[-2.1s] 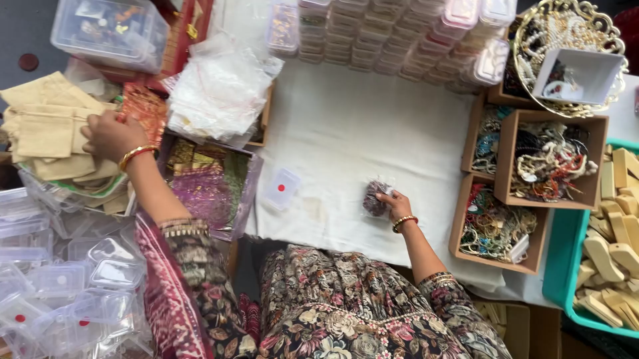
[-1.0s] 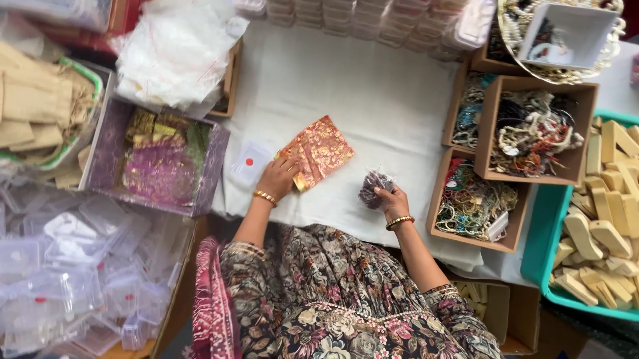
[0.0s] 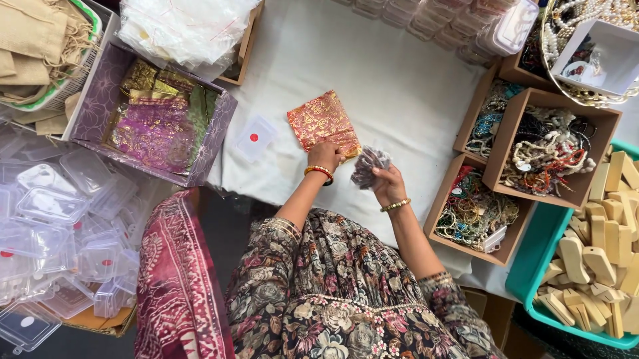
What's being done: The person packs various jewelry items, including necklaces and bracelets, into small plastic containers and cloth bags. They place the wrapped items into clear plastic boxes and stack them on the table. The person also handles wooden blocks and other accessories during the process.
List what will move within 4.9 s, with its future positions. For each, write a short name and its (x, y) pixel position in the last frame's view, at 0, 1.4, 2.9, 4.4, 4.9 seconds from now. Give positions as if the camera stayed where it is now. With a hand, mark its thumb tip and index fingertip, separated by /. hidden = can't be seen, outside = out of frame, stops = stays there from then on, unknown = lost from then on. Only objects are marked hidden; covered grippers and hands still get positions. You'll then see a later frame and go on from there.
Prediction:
red and gold organza pouch: (323, 126) (310, 128) (301, 117) (319, 126) (326, 125)
dark beads in clear plastic packet: (370, 168) (343, 166) hidden hidden hidden
left hand: (345, 158)/(340, 157) (331, 151)/(330, 149) (327, 154)/(336, 138) (323, 162)/(338, 136) (303, 140)/(307, 135)
right hand: (375, 170)/(371, 157) (342, 168)/(350, 154) (337, 148)/(350, 141) (354, 138)/(353, 130) (342, 155)/(343, 149)

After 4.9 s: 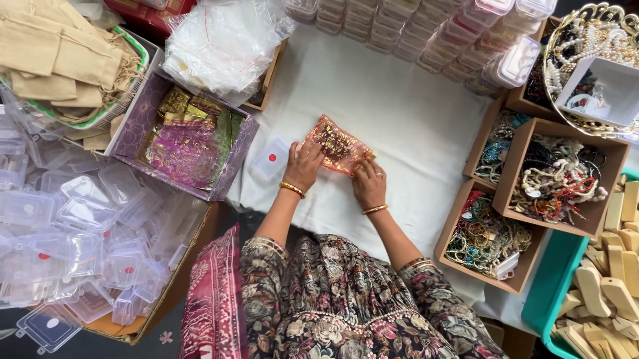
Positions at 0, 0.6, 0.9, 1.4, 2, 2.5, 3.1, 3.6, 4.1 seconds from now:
red and gold organza pouch: (337, 147) (351, 157) (356, 174) (355, 180) (358, 181) (348, 181) (351, 175) (364, 178) (366, 178)
left hand: (316, 161)/(320, 156) (317, 156)/(318, 155) (322, 185)/(325, 183) (335, 181)/(328, 175) (336, 190)/(360, 178) (343, 192)/(350, 179) (340, 182)/(332, 171) (353, 180)/(341, 162) (366, 179)/(358, 164)
right hand: (353, 175)/(354, 169) (386, 153)/(383, 153) (389, 179)/(387, 176) (380, 185)/(388, 185) (381, 172)/(382, 168) (358, 180)/(358, 177) (341, 201)/(353, 178) (372, 184)/(369, 170) (377, 185)/(383, 176)

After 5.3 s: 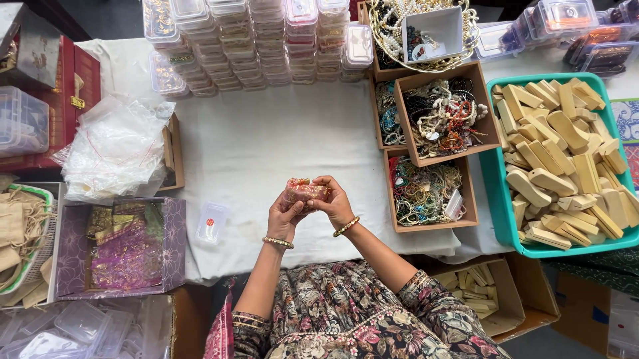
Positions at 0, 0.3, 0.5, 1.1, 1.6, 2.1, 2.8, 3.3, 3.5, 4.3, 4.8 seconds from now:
red and gold organza pouch: (305, 193) (304, 195) (311, 203) (301, 199) (297, 206) (283, 196) (282, 200) (279, 209) (279, 212) (311, 204) (324, 205)
left hand: (301, 201)/(299, 184) (308, 204)/(305, 190) (315, 210)/(308, 192) (301, 199)/(296, 190) (295, 207)/(287, 197) (280, 199)/(275, 193) (274, 197)/(274, 196) (274, 199)/(269, 193) (276, 203)/(271, 192) (159, 164)/(141, 146) (201, 171)/(191, 162)
right hand: (308, 202)/(314, 184) (308, 197)/(311, 180) (315, 202)/(313, 173) (306, 198)/(300, 192) (300, 200)/(294, 201) (286, 193)/(281, 190) (283, 197)/(280, 192) (280, 206)/(277, 199) (279, 212)/(276, 202) (312, 200)/(310, 196) (325, 204)/(324, 197)

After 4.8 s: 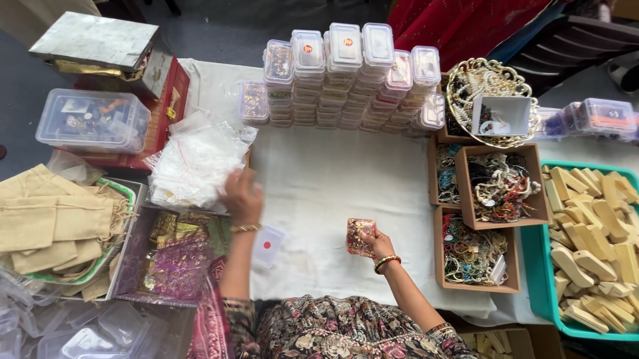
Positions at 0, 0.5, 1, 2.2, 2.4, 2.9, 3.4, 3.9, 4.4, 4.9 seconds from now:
red and gold organza pouch: (360, 236) (345, 231) (328, 229) (335, 227) (340, 226) (322, 231) (322, 238) (332, 242) (329, 242) (328, 252)
small clear plastic box with red sticker: (268, 244) (268, 244) (268, 244) (268, 244) (268, 244) (259, 243) (301, 229) (306, 230) (311, 231) (307, 237)
left hand: (257, 184)/(251, 174) (302, 238)/(298, 226) (321, 229)/(319, 219) (297, 231)/(290, 214) (189, 238)/(189, 236) (269, 260)/(260, 235) (296, 248)/(299, 218) (307, 248)/(313, 222) (312, 246)/(307, 222) (295, 226)/(282, 223)
right hand: (363, 235)/(361, 228) (351, 226)/(346, 222) (331, 227)/(326, 220) (336, 224)/(333, 219) (341, 224)/(339, 220) (322, 227)/(320, 224) (323, 235)/(318, 232) (332, 239)/(329, 236) (332, 238)/(328, 230) (329, 254)/(325, 238)

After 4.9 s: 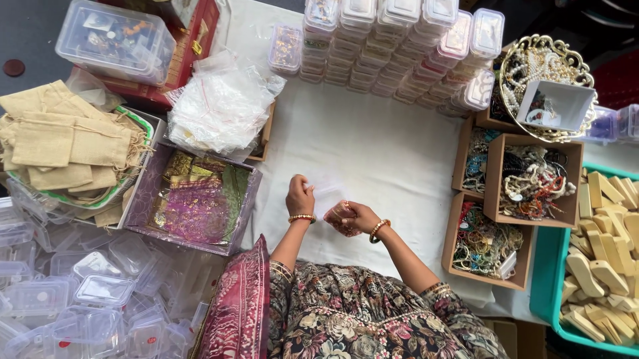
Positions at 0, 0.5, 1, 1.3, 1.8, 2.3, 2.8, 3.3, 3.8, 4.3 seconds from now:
red and gold organza pouch: (341, 218) (339, 194) (336, 204) (339, 207) (339, 209) (337, 212) (340, 214) hidden hidden hidden
small clear plastic box with red sticker: (326, 199) (334, 187) (335, 193) (339, 198) (340, 202) (339, 206) stops
left hand: (313, 186)/(301, 181) (329, 212)/(328, 186) (334, 213)/(328, 196) (332, 201)/(327, 200) (330, 198)/(329, 197) (325, 203)/(328, 202) (331, 224)/(329, 208) (334, 232)/(338, 209) (337, 234)/(342, 205) (338, 237)/(345, 209)
right hand: (342, 221)/(340, 204) (340, 202)/(344, 189) (338, 209)/(339, 195) (348, 204)/(348, 197) (349, 203)/(347, 200) (355, 221)/(344, 203) (354, 230)/(346, 207) (356, 231)/(346, 205) (358, 235)/(348, 207) (364, 231)/(353, 206)

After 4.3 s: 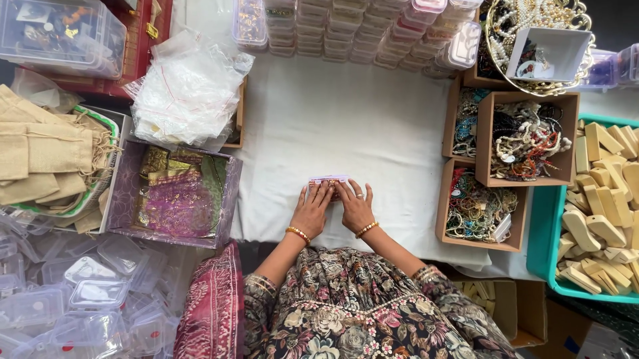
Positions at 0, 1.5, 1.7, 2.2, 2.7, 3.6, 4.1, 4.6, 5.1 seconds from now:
small clear plastic box with red sticker: (329, 186) (326, 193) (325, 194) (324, 191) (324, 192) (319, 191) (317, 188) stops
left hand: (326, 216)/(330, 187) (318, 208)/(326, 186) (318, 208)/(325, 185) (314, 202)/(326, 187) (311, 207)/(320, 186) (318, 185)/(306, 182) (307, 181)/(297, 174) (310, 184)/(300, 181) (315, 187)/(302, 182)
right hand: (351, 208)/(338, 183) (337, 205)/(329, 185) (337, 208)/(328, 184) (331, 215)/(331, 182) (330, 207)/(329, 184) (316, 215)/(313, 180) (313, 215)/(313, 170) (309, 211)/(315, 166) (312, 211)/(313, 163)

